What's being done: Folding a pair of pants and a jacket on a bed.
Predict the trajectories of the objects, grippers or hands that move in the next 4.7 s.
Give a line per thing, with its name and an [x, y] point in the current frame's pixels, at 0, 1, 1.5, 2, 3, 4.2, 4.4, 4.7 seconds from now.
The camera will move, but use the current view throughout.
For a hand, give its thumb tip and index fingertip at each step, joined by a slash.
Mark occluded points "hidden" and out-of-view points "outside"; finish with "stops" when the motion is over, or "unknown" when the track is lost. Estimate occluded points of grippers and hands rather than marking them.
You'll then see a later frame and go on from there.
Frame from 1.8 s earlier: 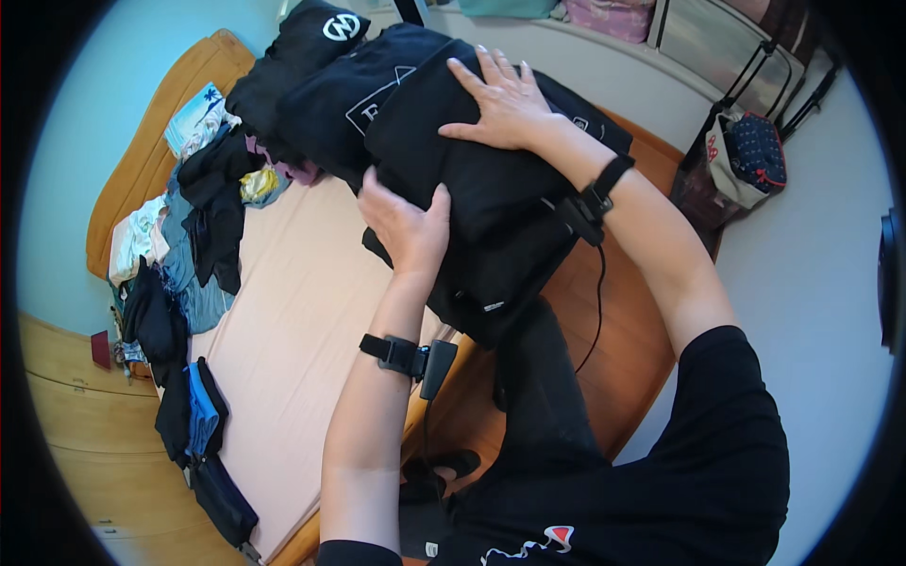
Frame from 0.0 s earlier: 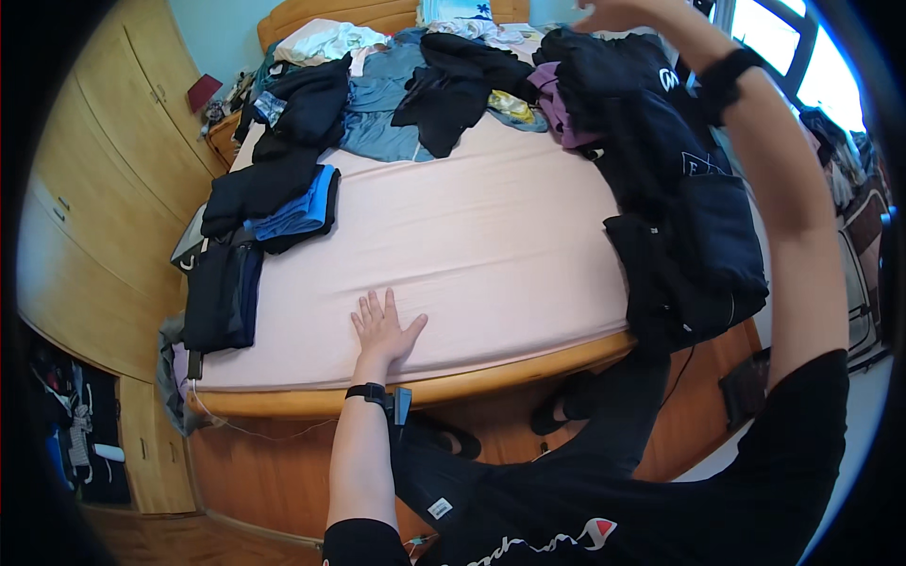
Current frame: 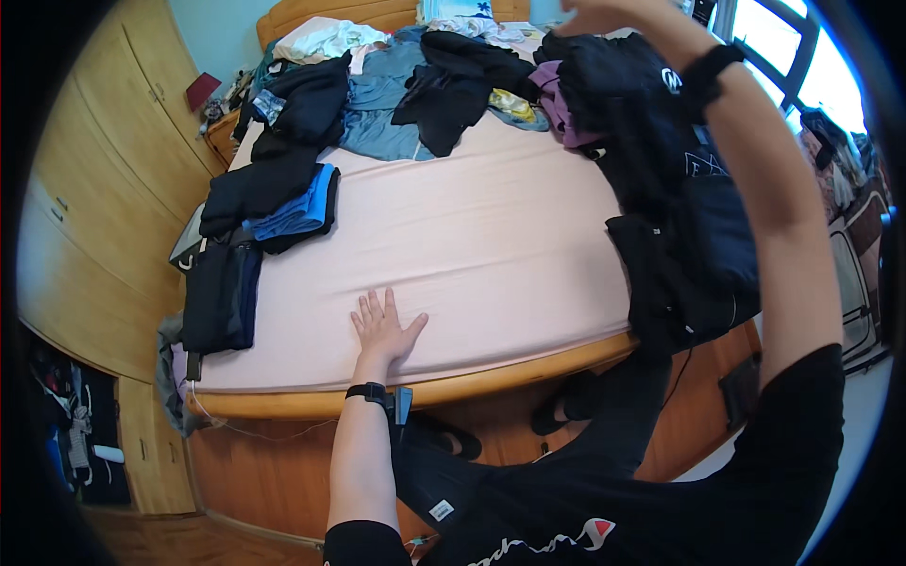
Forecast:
black jacket with purple patterned panels: [443, 108] [430, 125] [452, 234] [483, 311] [422, 290] [425, 309] [427, 251] [412, 271]
left hand: [423, 319]/[384, 290] [411, 305]/[374, 278] [384, 304]/[367, 279] [385, 369]/[384, 359] [192, 397]/[194, 393] [303, 242]/[301, 235] [324, 212]/[310, 181] [380, 339]/[348, 319]
right hand: [592, 41]/[603, 26] [446, 204]/[441, 201] [491, 494]/[476, 497] [597, 234]/[580, 233] [572, 133]/[575, 136] [535, 186]/[535, 179] [554, 169]/[569, 157] [463, 288]/[473, 266]

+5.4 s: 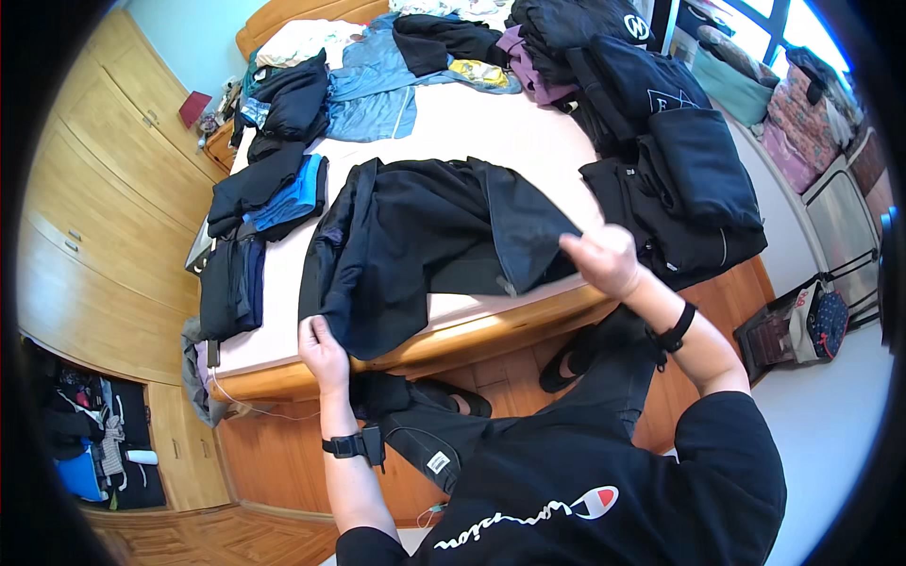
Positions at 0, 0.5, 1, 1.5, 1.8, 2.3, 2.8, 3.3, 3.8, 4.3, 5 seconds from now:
black jacket with purple patterned panels: [422, 241] [422, 245] [423, 245] [420, 243] [420, 246] [419, 253] [405, 258] [395, 261] [392, 266] stops
left hand: [322, 314]/[329, 321] [412, 356]/[416, 369] [398, 347]/[400, 347] [405, 339]/[393, 332] [377, 335]/[365, 327] [382, 332]/[397, 317] [322, 346]/[350, 324] [364, 293]/[358, 273] [476, 345]/[458, 346] [447, 324]/[460, 326] [504, 308]/[501, 303]
right hand: [574, 250]/[568, 248] [540, 313]/[547, 321] [535, 296]/[539, 304] [537, 288]/[530, 295] [523, 294]/[522, 298] [507, 292]/[509, 303] [509, 279]/[508, 290] [519, 266]/[517, 273] [501, 275]/[499, 279] [493, 289]/[493, 293] [508, 295]/[508, 301]

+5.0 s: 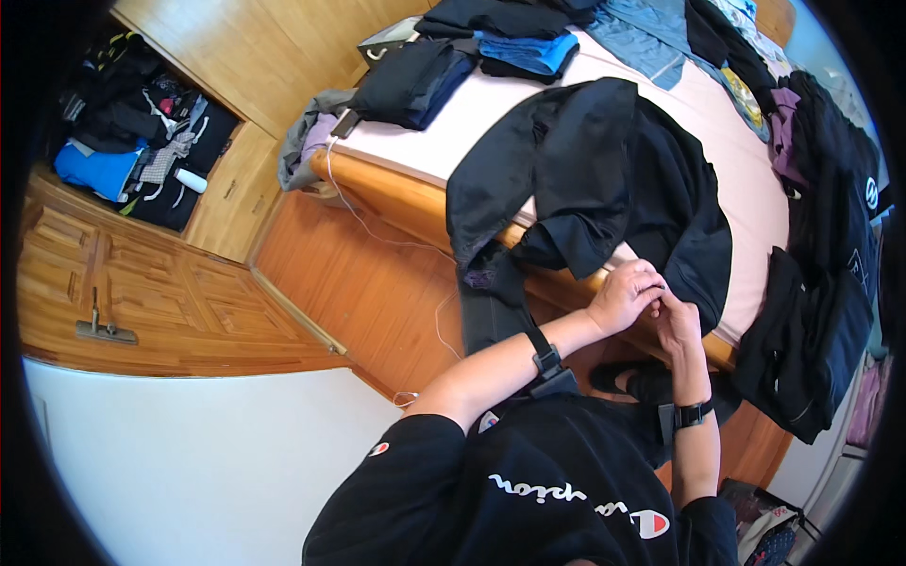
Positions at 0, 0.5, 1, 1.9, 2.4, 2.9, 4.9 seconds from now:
black jacket with purple patterned panels: [595, 177] [601, 187] [614, 188] [625, 199] stops
left hand: [659, 290]/[660, 284] [648, 281]/[654, 273] [573, 270]/[559, 291] [617, 273]/[618, 276] [626, 272]/[625, 272] [626, 277]/[625, 277] [632, 283]/[632, 296]
right hand: [660, 282]/[655, 286] [657, 266]/[651, 270] [646, 277]/[634, 281] [641, 287]/[633, 290] [640, 287]/[633, 290] [638, 289]/[632, 292] [648, 286]/[645, 301]

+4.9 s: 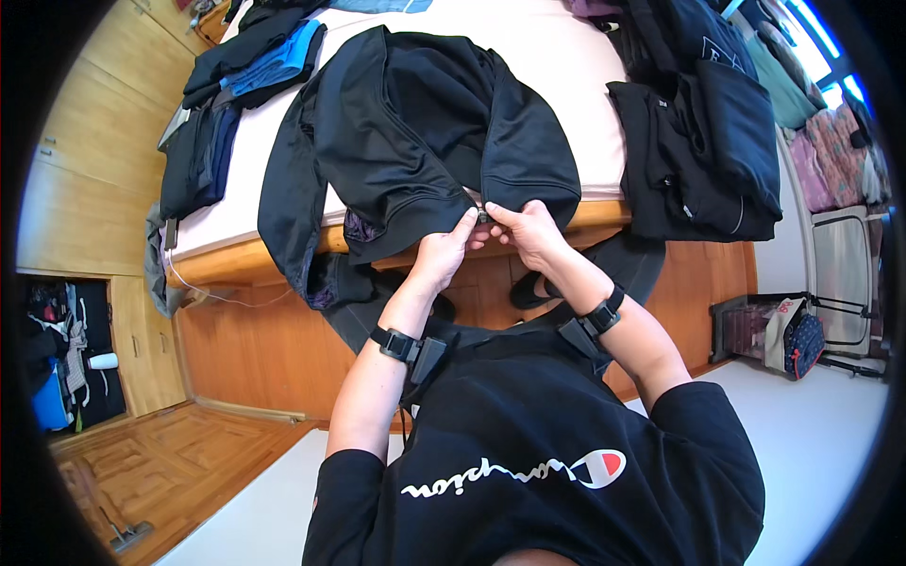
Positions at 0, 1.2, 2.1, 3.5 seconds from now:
black jacket with purple patterned panels: [418, 139] [409, 144] [390, 192] [423, 173]
left hand: [473, 209]/[483, 220] [479, 230]/[481, 246] [421, 375]/[419, 367] [411, 131]/[337, 19]
right hand: [491, 202]/[496, 218] [473, 191]/[481, 189] [442, 75]/[453, 77] [410, 83]/[422, 67]

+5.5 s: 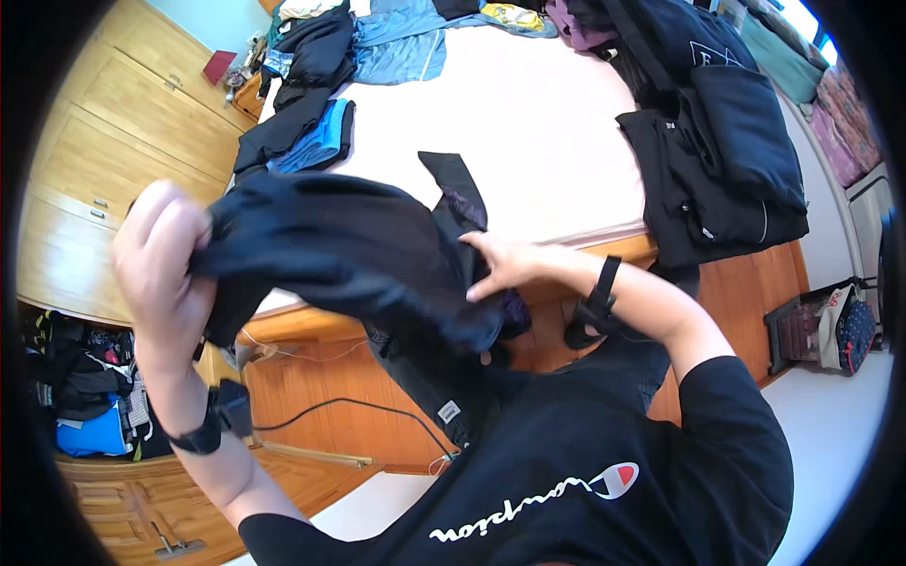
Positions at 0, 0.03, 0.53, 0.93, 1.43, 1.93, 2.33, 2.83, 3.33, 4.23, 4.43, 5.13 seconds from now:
black jacket with purple patterned panels: [354, 258] [348, 260] [269, 166] [331, 37] [450, 211] [449, 202] [437, 222] [385, 285] [353, 71] [422, 161] [414, 163] [402, 221]
left hand: [210, 233]/[193, 232] [201, 238]/[177, 244] [113, 89]/[107, 88] [143, 132]/[138, 126] [311, 294]/[312, 284] [325, 272]/[329, 255] [293, 281]/[290, 279] [239, 323]/[235, 325] [219, 189]/[220, 182] [337, 253]/[338, 252] [295, 258]/[301, 248] [326, 324]/[335, 320]
right hand: [476, 297]/[467, 245] [477, 307]/[461, 245] [412, 229]/[407, 217] outside [558, 247]/[542, 232] [547, 126]/[567, 126] [516, 154]/[532, 150] [484, 215]/[465, 190] outside [545, 128]/[547, 127] [563, 124]/[555, 134] [524, 134]/[516, 130]

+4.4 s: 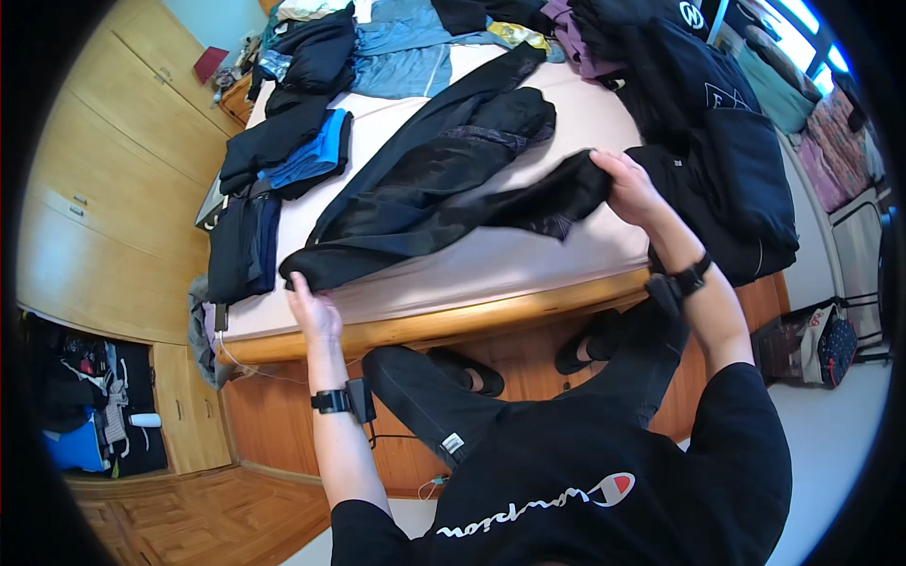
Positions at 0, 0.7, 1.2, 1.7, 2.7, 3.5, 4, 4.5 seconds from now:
black jacket with purple patterned panels: [432, 184] [411, 243] [480, 211] [475, 225] [491, 222] [487, 246] [461, 203] [335, 14]
left hand: [292, 275]/[298, 263] [322, 347]/[332, 342] [289, 295]/[305, 278] [375, 304]/[369, 296] [338, 298]/[336, 284] [363, 324]/[374, 323] [257, 211]/[296, 203] [137, 28]/[167, 18]
right hand: [588, 158]/[578, 166] [540, 161]/[533, 157] [580, 46]/[583, 36] [601, 214]/[624, 207] [673, 81]/[678, 102] [645, 230]/[644, 224] [680, 83]/[668, 84] outside

